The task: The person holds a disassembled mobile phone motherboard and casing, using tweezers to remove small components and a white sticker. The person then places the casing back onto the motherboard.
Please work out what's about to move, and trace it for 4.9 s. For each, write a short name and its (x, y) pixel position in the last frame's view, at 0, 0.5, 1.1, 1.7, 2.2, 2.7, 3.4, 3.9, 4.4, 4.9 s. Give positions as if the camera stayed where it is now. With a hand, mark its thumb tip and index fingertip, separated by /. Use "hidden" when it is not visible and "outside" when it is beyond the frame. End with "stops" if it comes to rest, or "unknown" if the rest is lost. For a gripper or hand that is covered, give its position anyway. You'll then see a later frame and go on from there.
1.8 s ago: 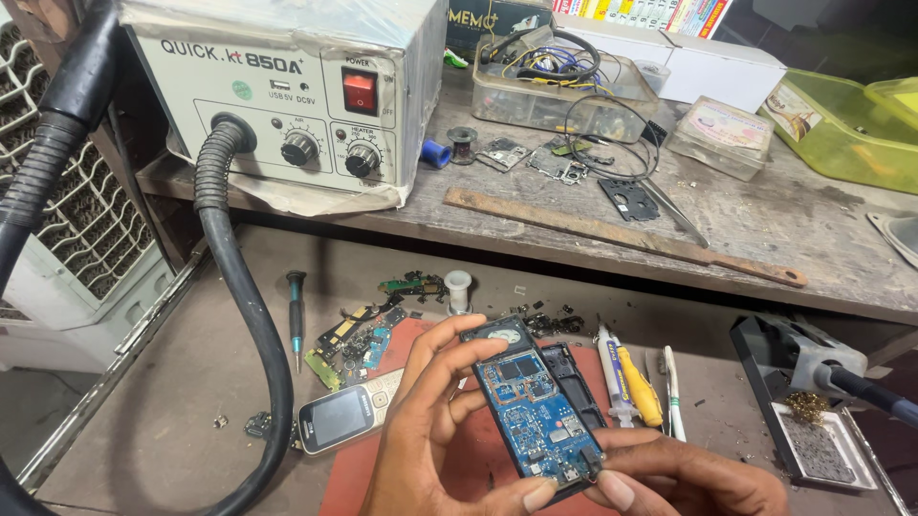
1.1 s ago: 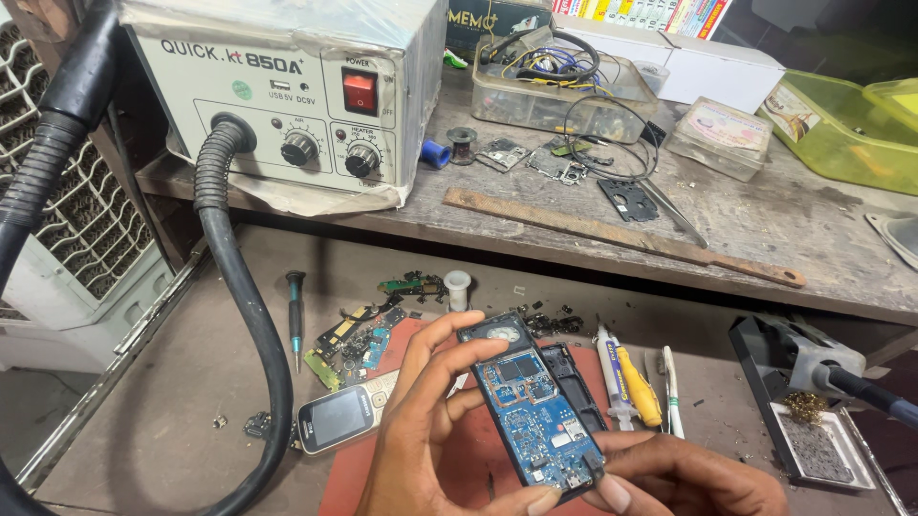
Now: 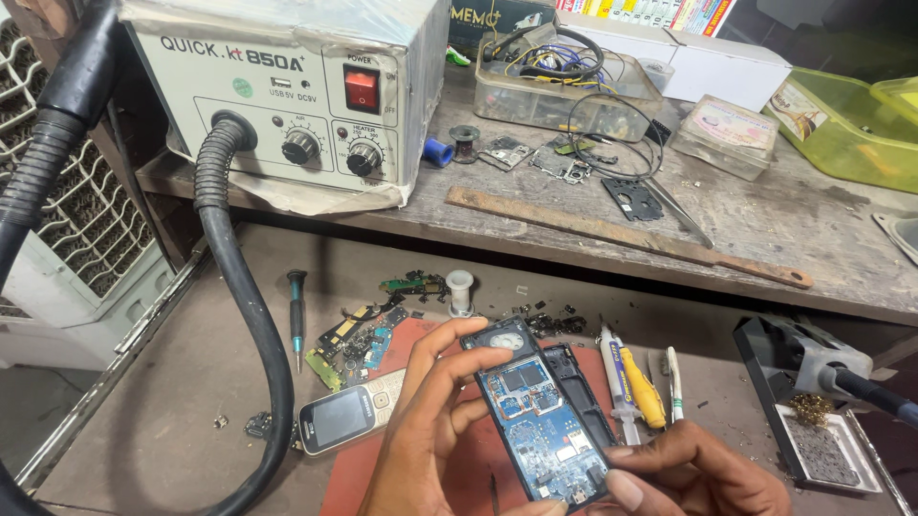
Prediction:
opened phone with blue motherboard: (536, 414) (539, 446) (541, 454) (550, 461) (553, 460) (555, 460) (548, 448) (539, 444) (536, 446) (541, 458)
left hand: (558, 496)/(507, 350) outside/(509, 391) outside/(493, 362) outside/(500, 361) outside/(503, 358) outside/(507, 363) outside/(505, 353) outside/(494, 343) outside/(489, 335) (529, 505)/(484, 360)
right hand: (628, 478)/(632, 460) (632, 505)/(640, 499) (632, 507)/(637, 502) outside/(627, 485) outside/(641, 497) outside/(632, 491) outside/(621, 475) (606, 514)/(607, 450) outside/(592, 462) (614, 506)/(589, 471)

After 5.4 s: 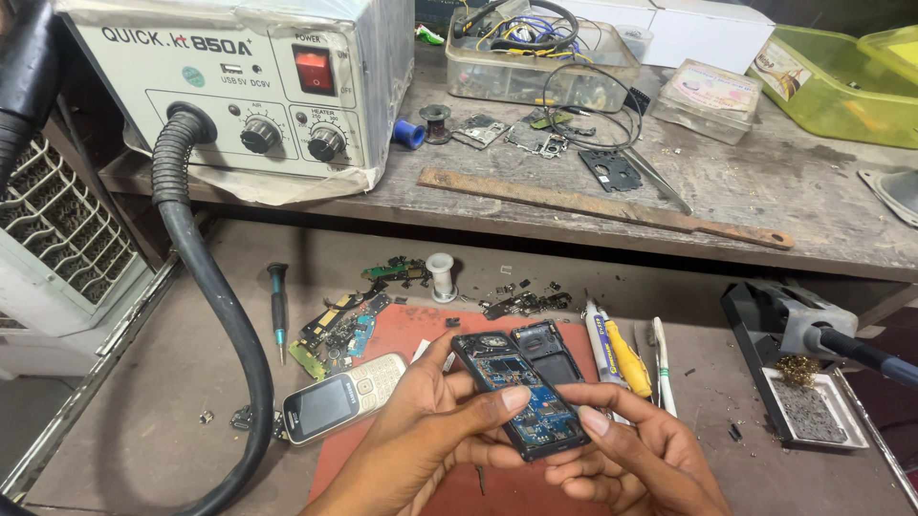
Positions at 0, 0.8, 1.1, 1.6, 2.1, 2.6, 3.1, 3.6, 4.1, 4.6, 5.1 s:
opened phone with blue motherboard: (519, 393) (516, 385) (522, 388) (525, 374) (523, 385) (523, 394) (533, 405) (549, 433) (551, 435) (542, 423) (559, 412)
left hand: (514, 398)/(496, 337) (525, 432)/(483, 289) (528, 448)/(499, 282) (525, 424)/(537, 367) (520, 416)/(531, 386) (514, 430)/(523, 394) (515, 443)/(528, 403) (501, 452)/(535, 417) (531, 473)/(548, 423) (532, 443)/(547, 425) (525, 427)/(534, 375)
right hand: (597, 411)/(571, 396) (568, 446)/(561, 400) (571, 457)/(563, 399) (564, 437)/(555, 384) (546, 450)/(543, 391) (539, 459)/(541, 384) (550, 426)/(549, 367) (553, 452)/(550, 416) (563, 451)/(555, 415) (567, 410)/(560, 381) (585, 369)/(584, 338)

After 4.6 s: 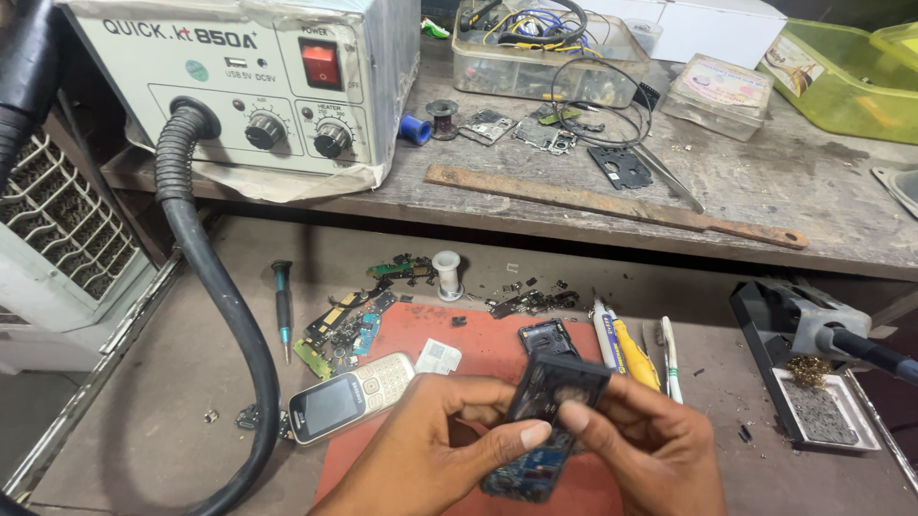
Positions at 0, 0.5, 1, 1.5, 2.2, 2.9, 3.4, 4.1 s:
opened phone with blue motherboard: (546, 424) (564, 413) (584, 415) (564, 414) (554, 426) (555, 443) (556, 432) (563, 438)
left hand: (537, 445)/(552, 426) (531, 430)/(539, 376) (561, 484)/(587, 439) (533, 432)/(554, 396) (522, 442)/(530, 413) (523, 461)/(538, 436) (532, 458)/(543, 417) (546, 455)/(555, 429)
right hand: (571, 411)/(564, 382) (590, 369)/(588, 338) (591, 369)/(569, 345) (620, 379)/(587, 358) (577, 446)/(586, 409) (586, 463)/(588, 428) (585, 463)/(590, 422) (586, 451)/(595, 425)

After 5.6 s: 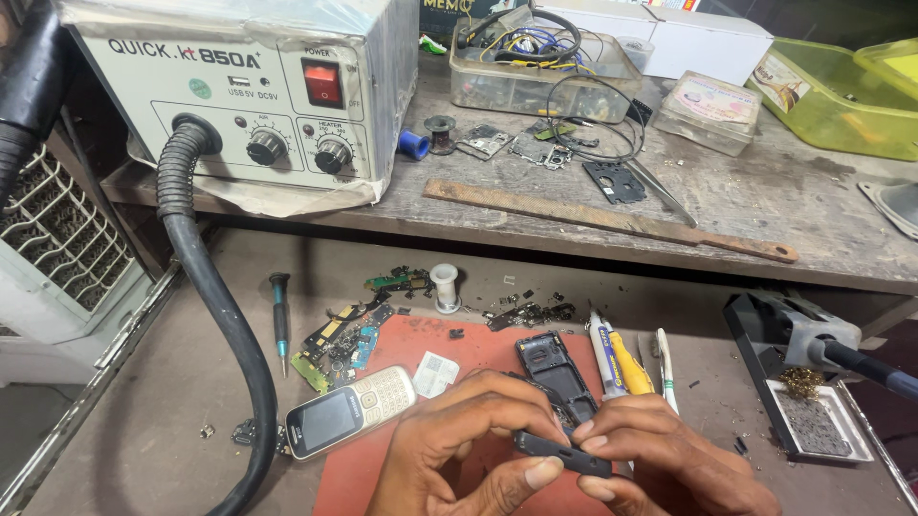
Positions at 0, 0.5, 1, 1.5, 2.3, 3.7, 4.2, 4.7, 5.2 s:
opened phone with blue motherboard: (562, 450) (564, 448) (568, 443) (561, 446) (562, 454) (529, 380) (530, 378) (526, 382) (522, 370)
left hand: (549, 464)/(554, 436) (550, 461)/(559, 429) (550, 456)/(560, 411) (545, 457)/(550, 424) (549, 470)/(550, 435) (502, 448)/(504, 398) (517, 409)/(528, 405) (514, 419)/(523, 402) (510, 408)/(526, 390)
right hand: (590, 468)/(597, 436) (593, 470)/(600, 439) (605, 466)/(615, 414) (588, 466)/(591, 438) (590, 476)/(592, 443) (554, 439)/(548, 372) (543, 418)/(542, 372) (533, 423)/(534, 371) (530, 415)/(527, 379)

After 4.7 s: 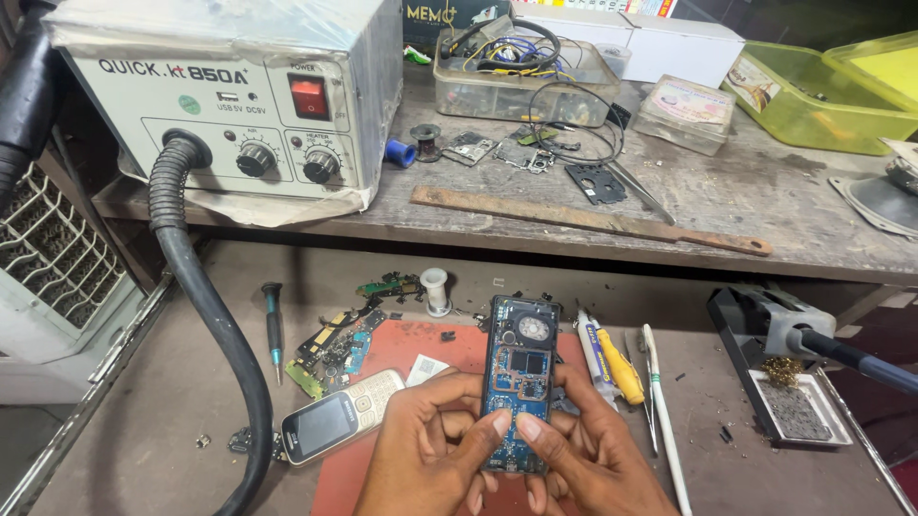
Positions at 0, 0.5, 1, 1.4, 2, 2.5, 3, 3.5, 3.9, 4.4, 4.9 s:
opened phone with blue motherboard: (518, 383) (514, 371) (514, 378) (512, 391) (500, 408) (493, 405) (507, 401) (515, 382) (520, 380) stops
left hand: (507, 419)/(516, 403) (503, 408)/(518, 390) (507, 434)/(513, 397) (513, 399)/(516, 366) (509, 359)/(509, 373) (490, 342)/(499, 356) (496, 344)/(499, 329) (510, 411)/(480, 309) (499, 452)/(512, 396) (493, 441)/(503, 421) (496, 428)/(500, 412)
right hand: (526, 423)/(526, 371) (523, 415)/(520, 380) (521, 431)/(519, 387) (525, 439)/(523, 391) (515, 454)/(509, 415) (517, 450)/(499, 415) (557, 432)/(531, 407) (552, 413)/(536, 378) (554, 418)/(541, 371) (554, 410)/(547, 369) (555, 408)/(542, 369)

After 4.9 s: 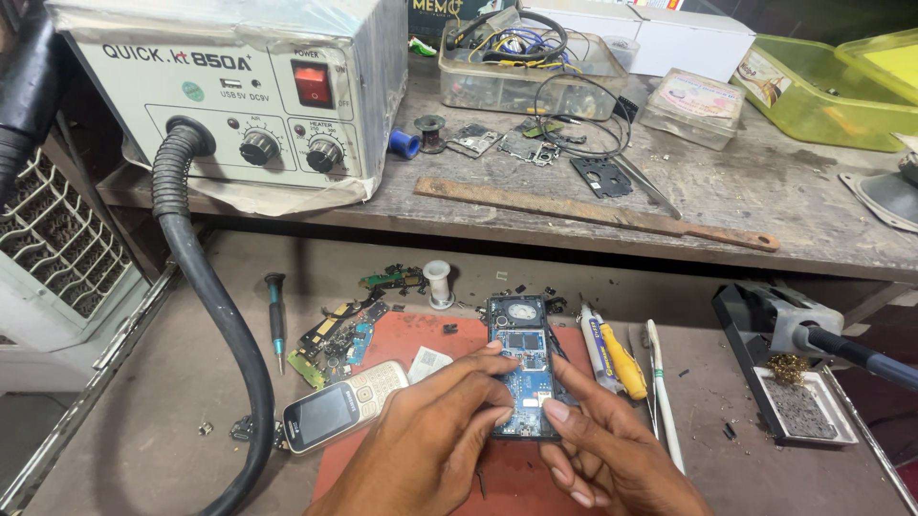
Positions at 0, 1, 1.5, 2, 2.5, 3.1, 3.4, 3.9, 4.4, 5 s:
opened phone with blue motherboard: (524, 368) (532, 358) (524, 361) (527, 359) (540, 353) (541, 354) (539, 356) stops
left hand: (497, 422)/(502, 406) (505, 460)/(525, 411) (505, 448)/(537, 391) (512, 444)/(532, 374) (527, 425)/(487, 304) (509, 438)/(511, 404) (520, 432)/(512, 414) (513, 434)/(505, 414) (514, 440)/(504, 401) (499, 442)/(510, 405)
right hand: (557, 403)/(545, 364) (579, 399)/(537, 351) (574, 404)/(539, 353) (576, 411)/(546, 360) (585, 398)/(557, 340) (588, 406)/(561, 348) (585, 412)/(560, 348) (582, 408)/(555, 354) (580, 405)/(560, 345) (578, 411)/(559, 346)

